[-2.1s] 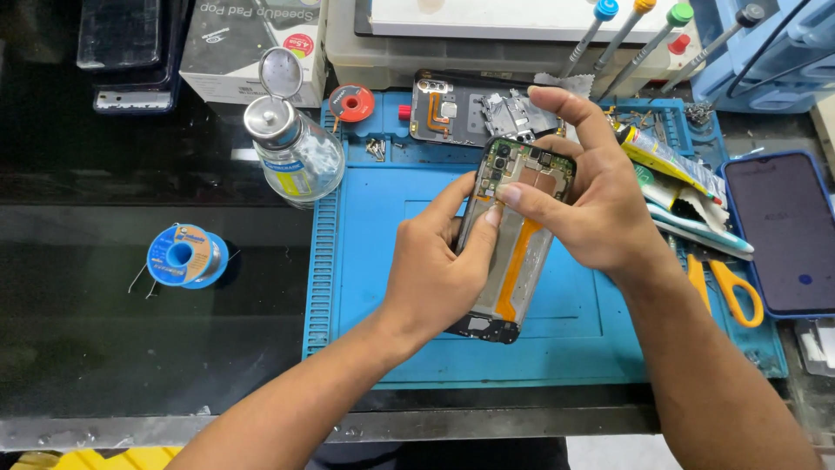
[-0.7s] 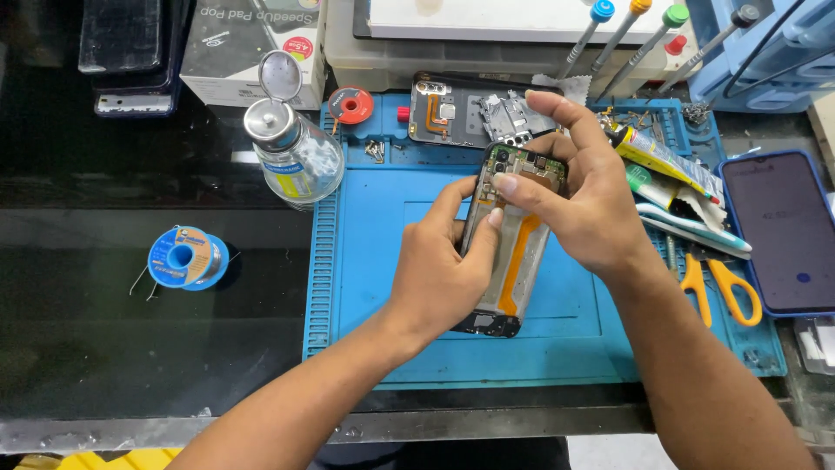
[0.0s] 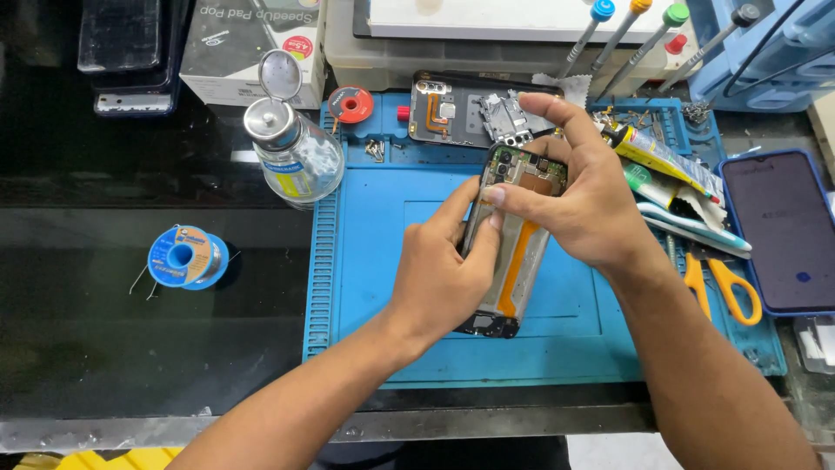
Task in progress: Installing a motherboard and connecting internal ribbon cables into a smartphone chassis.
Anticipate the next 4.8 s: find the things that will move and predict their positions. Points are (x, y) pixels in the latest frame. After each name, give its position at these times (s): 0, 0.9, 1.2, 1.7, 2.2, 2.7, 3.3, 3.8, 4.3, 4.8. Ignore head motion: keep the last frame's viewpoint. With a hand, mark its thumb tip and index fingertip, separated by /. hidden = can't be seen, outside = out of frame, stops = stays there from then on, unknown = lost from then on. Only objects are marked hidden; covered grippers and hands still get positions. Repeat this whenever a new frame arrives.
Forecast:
opened smartphone chassis with orange ribbon cables: (513, 242) (512, 242) (502, 238) (492, 220) (495, 218) (498, 215) (508, 205) (515, 215) (490, 229) (494, 220)
left hand: (493, 216)/(511, 200) (494, 215)/(511, 195) (490, 210)/(493, 182) (477, 201)/(475, 168) (478, 204)/(478, 167) (479, 205)/(478, 166) (482, 217)/(472, 179) (490, 226)/(483, 182) (491, 211)/(463, 185) (494, 235)/(479, 208)
right hand: (494, 190)/(517, 108) (493, 189)/(523, 106) (498, 186)/(516, 104) (524, 198)/(505, 159) (522, 196)/(508, 170) (524, 200)/(511, 170) (534, 204)/(526, 168) (546, 225)/(548, 183) (513, 241)/(520, 161) (513, 240)/(518, 203)

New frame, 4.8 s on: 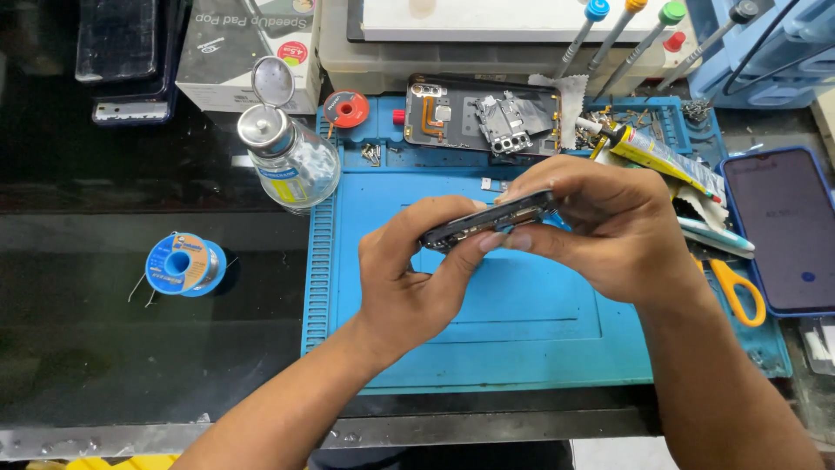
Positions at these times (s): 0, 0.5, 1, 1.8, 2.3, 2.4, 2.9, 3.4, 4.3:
opened smartphone chassis with orange ribbon cables: (489, 225) (489, 226) (485, 229) (461, 224) (467, 226) (466, 226) (472, 223) (475, 219) (467, 228)
left hand: (489, 239)/(473, 212) (492, 237)/(473, 209) (489, 237)/(469, 210) (429, 181)/(412, 151) (433, 180)/(418, 150) (433, 177)/(417, 152) (462, 200)/(463, 176) (472, 215)/(467, 181) (458, 219)/(456, 192)
right hand: (509, 244)/(513, 207) (518, 241)/(538, 200) (509, 236)/(519, 211) (487, 300)/(455, 181) (499, 302)/(456, 183) (506, 302)/(457, 184) (511, 260)/(489, 168) (518, 206)/(520, 185) (527, 207)/(511, 205)

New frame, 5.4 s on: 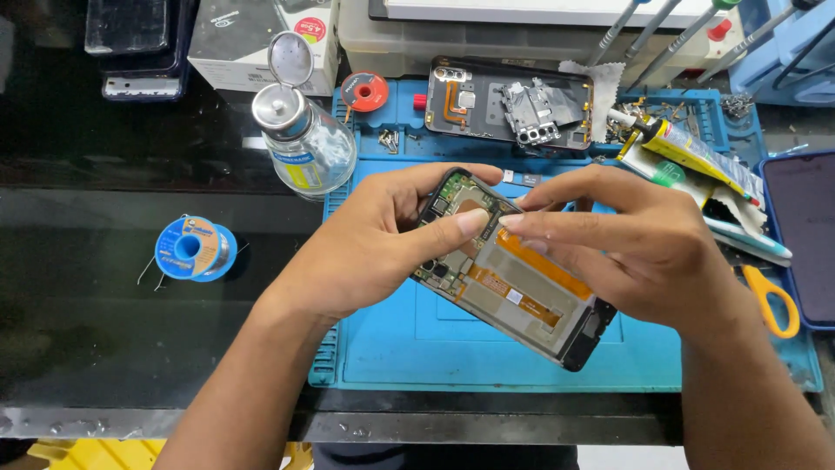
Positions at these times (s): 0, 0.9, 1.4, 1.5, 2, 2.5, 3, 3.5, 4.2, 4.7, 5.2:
opened smartphone chassis with orange ribbon cables: (510, 268) (493, 268) (495, 254) (492, 245) (489, 224) (483, 227) (482, 230) (484, 214) (483, 209) (476, 209) (452, 204)
left hand: (481, 215)/(506, 180) (485, 208)/(495, 192) (476, 193)/(475, 163) (471, 188)/(476, 159) (471, 179)/(474, 146) (465, 177)/(474, 141) (465, 179)/(473, 145) (463, 172)/(464, 140) (465, 166)/(456, 137) (450, 178)/(439, 148) (424, 176)/(409, 148)
right hand: (537, 237)/(516, 226) (522, 233)/(517, 226) (527, 221)/(520, 216) (516, 215)/(543, 198) (506, 198)/(501, 169) (509, 196)/(493, 172) (525, 218)/(525, 221) (495, 200)/(513, 182) (498, 195)/(490, 186) (476, 203)/(491, 167) (472, 202)/(471, 168)

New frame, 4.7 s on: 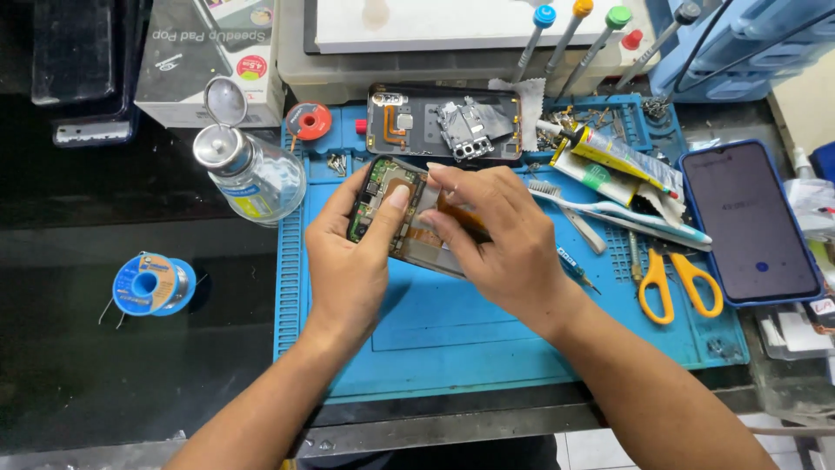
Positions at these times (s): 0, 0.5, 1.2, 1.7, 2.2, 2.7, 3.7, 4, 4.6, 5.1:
opened smartphone chassis with orange ribbon cables: (431, 219) (406, 216) (438, 211) (439, 215) (439, 214) (437, 212) (459, 216) (458, 220) (464, 225) (466, 232)
left hand: (401, 191)/(392, 162) (374, 190)/(362, 163) (409, 181)/(401, 151) (412, 182)/(405, 150) (411, 182)/(406, 147) (411, 180)/(405, 148) (451, 210)/(437, 172) (447, 212)/(434, 185) (448, 218)/(438, 193) (449, 225)/(438, 204)
right hand: (428, 214)/(437, 179) (421, 214)/(415, 182) (455, 202)/(443, 177) (455, 202)/(436, 180) (454, 203)/(434, 177) (458, 201)/(436, 174) (472, 218)/(471, 168) (473, 216)/(468, 172) (472, 220)/(467, 176) (472, 231)/(470, 176)

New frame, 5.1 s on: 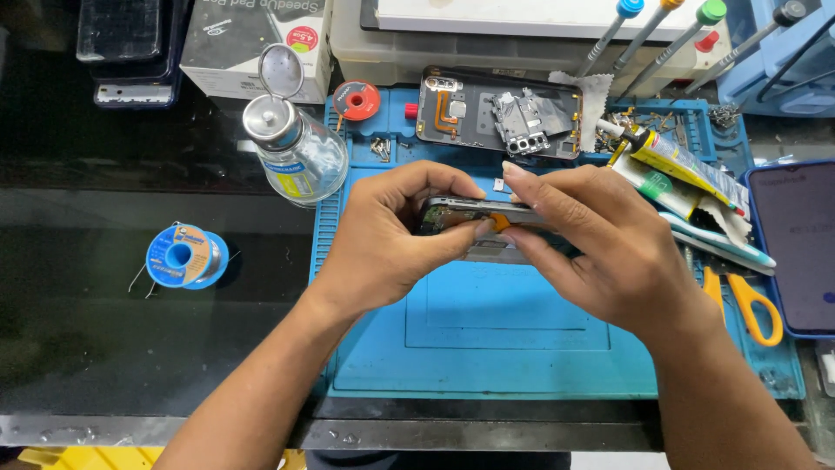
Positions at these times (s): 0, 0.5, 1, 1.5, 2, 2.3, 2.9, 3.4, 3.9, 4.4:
opened smartphone chassis with orange ribbon cables: (505, 232) (510, 235) (512, 239) (511, 240) (511, 242) (514, 240) (518, 215) (516, 221) (519, 228) (515, 238)
left hand: (488, 224)/(479, 202) (491, 231)/(490, 203) (501, 238)/(500, 218) (495, 236)/(492, 214) (500, 240)/(493, 218) (502, 242)/(499, 216) (494, 217)/(487, 176) (486, 222)/(493, 191) (490, 223)/(493, 193) (486, 224)/(490, 197)
right hand: (510, 231)/(516, 175) (513, 235)/(521, 150) (524, 237)/(531, 142) (522, 236)/(538, 150) (521, 242)/(536, 154) (528, 241)/(541, 147) (528, 213)/(558, 182) (524, 216)/(559, 189) (530, 227)/(564, 187) (525, 238)/(562, 182)

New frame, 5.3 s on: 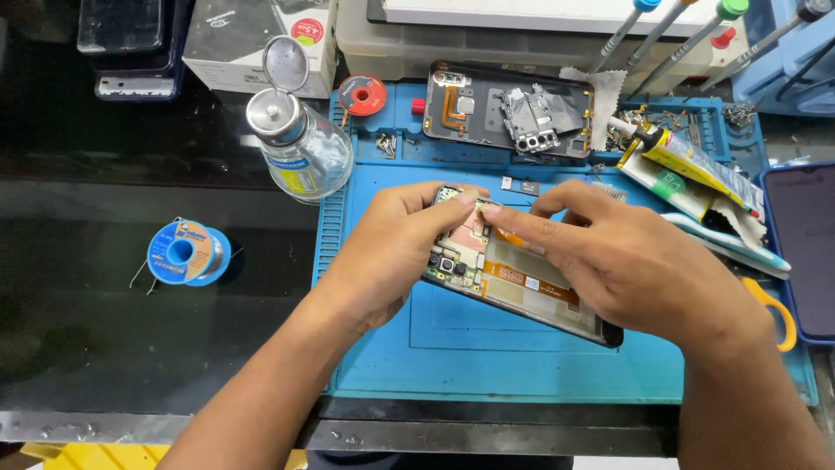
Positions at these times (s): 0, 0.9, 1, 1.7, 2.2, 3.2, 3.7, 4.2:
opened smartphone chassis with orange ribbon cables: (521, 268) (519, 290) (516, 294) (512, 295) (503, 288) (486, 240) (482, 232) (486, 225)
left hand: (477, 193)/(482, 224) (481, 211)/(496, 230) (480, 213)/(492, 231) (478, 213)/(494, 239) (470, 215)/(487, 229) (476, 190)/(481, 179) (467, 181)/(472, 167) (464, 183)/(469, 169)
right hand: (554, 246)/(492, 216) (570, 248)/(495, 239) (572, 241)/(494, 239) (527, 243)/(486, 227) (529, 239)/(483, 227) (549, 225)/(547, 233) (562, 220)/(556, 210) (506, 219)/(526, 178)

